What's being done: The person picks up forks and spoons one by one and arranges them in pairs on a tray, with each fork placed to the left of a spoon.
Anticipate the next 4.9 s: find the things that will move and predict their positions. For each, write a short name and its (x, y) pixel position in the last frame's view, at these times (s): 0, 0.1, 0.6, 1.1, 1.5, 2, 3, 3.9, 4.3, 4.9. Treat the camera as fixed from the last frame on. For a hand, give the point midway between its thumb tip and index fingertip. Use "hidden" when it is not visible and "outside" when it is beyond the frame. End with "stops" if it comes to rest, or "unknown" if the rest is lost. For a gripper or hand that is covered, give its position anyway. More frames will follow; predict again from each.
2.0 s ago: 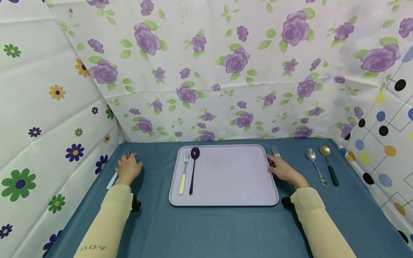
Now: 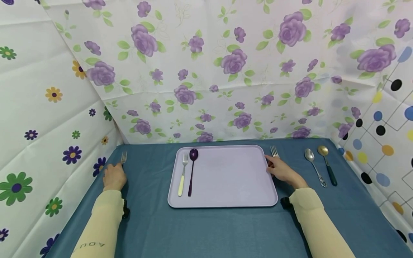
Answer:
fork with light blue handle: (117, 173) (117, 173) (117, 172) (125, 168) (131, 165) (138, 163) (146, 161) (156, 159) (162, 158) (171, 158)
left hand: (121, 168) (120, 168) (121, 167) (129, 162) (134, 160) (142, 156) (148, 155) (157, 152) (163, 152) (172, 151)

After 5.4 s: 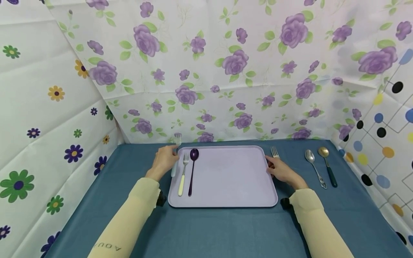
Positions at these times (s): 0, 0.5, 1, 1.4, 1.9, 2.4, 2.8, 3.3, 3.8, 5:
fork with light blue handle: (176, 156) (180, 157) (184, 159) (188, 160) (194, 161) (201, 163) (205, 166) (208, 170) (211, 173) (210, 174)
left hand: (176, 150) (180, 151) (184, 152) (188, 152) (194, 155) (200, 158) (203, 161) (208, 164) (208, 173) (208, 172)

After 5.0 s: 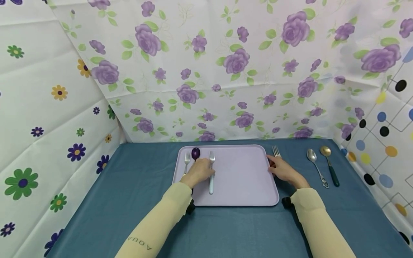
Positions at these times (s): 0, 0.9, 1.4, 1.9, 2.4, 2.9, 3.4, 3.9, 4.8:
left hand: (209, 171) (195, 156) (182, 155) (176, 159) (176, 162) stops
right hand: (263, 161) (263, 161) (263, 161) (263, 161) (263, 160) (263, 160) (263, 161) (279, 154) (312, 159)

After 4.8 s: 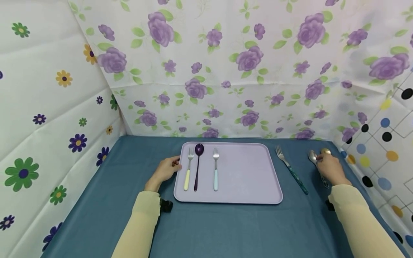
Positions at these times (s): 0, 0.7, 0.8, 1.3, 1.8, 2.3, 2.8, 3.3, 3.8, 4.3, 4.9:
ornate silver spoon: (319, 168) (318, 169) (319, 168) (319, 168) (314, 165) (316, 168) (315, 169) (315, 168) (316, 166) (312, 160) (298, 157)
right hand: (314, 160) (311, 166) (311, 167) (311, 165) (309, 160) (307, 162) (305, 165) (307, 165) (308, 163) (302, 154) (288, 149)

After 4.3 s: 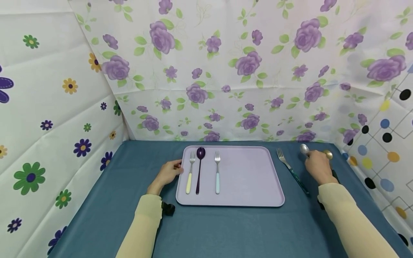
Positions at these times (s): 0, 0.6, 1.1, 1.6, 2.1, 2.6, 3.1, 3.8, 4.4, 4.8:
ornate silver spoon: (313, 162) (299, 159) (291, 158) (279, 158) (268, 158) (259, 157) (246, 162) (237, 166) (231, 170) (228, 171)
right hand: (303, 156) (289, 152) (281, 151) (269, 152) (258, 152) (249, 151) (239, 155) (229, 161) (227, 167) (225, 167)

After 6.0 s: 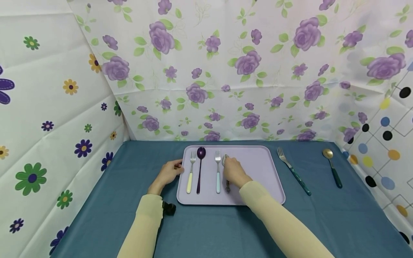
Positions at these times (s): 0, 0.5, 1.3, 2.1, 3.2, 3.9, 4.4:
right hand: (223, 169) (223, 169) (231, 160) (252, 153) (275, 151) (281, 156) (282, 159)

